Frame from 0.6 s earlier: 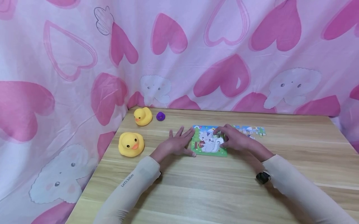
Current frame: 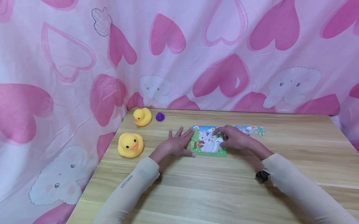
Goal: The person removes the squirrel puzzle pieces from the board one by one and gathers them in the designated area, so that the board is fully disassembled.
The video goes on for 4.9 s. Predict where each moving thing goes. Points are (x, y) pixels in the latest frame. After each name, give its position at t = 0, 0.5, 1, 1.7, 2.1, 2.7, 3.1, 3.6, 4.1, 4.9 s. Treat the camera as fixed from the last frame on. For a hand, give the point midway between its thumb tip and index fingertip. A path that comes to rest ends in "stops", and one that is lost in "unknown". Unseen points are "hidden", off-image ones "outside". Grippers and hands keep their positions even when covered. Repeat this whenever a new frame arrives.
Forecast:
puzzle piece with white tail tip: (219, 140) (220, 138) (233, 136) (258, 140) (263, 142) stops
right hand: (217, 141) (220, 139) (234, 137) (260, 140) (265, 143) (264, 143) (259, 140) (237, 142) (218, 149) (199, 148)

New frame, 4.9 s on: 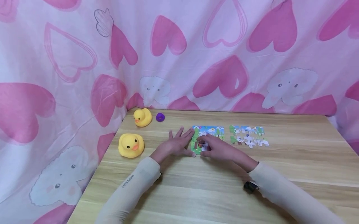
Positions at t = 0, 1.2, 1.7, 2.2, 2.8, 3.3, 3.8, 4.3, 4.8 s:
puzzle piece with brown tree stump: (198, 147) (199, 147) (199, 145) (205, 137) (225, 139) (237, 147) (238, 151) stops
right hand: (199, 148) (200, 147) (201, 147) (205, 141) (228, 141) (240, 149) (240, 153) (236, 148) (223, 146)

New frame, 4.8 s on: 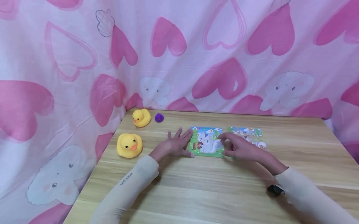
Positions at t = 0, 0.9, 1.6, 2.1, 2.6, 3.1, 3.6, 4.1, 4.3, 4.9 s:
puzzle piece with white squirrel body: (207, 149) (207, 149) (207, 149) (207, 149) (207, 148) (209, 145) (221, 145) (242, 150) (249, 152) (251, 154)
right hand: (221, 147) (209, 148) (209, 151) (208, 151) (208, 150) (210, 146) (222, 146) (244, 152) (251, 154) (253, 156)

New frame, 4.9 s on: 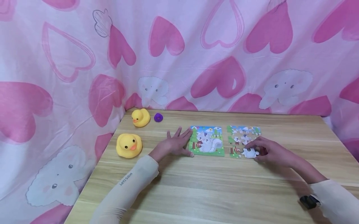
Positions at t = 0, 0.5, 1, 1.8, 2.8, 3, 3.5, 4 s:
puzzle piece with grass and tail base: (218, 150) (218, 150) (218, 150) (218, 150) (218, 148) (218, 148) (218, 147) (225, 144)
right hand: (252, 155) (249, 153) (232, 153) (218, 149) (218, 148) (217, 148) (218, 149) (227, 146)

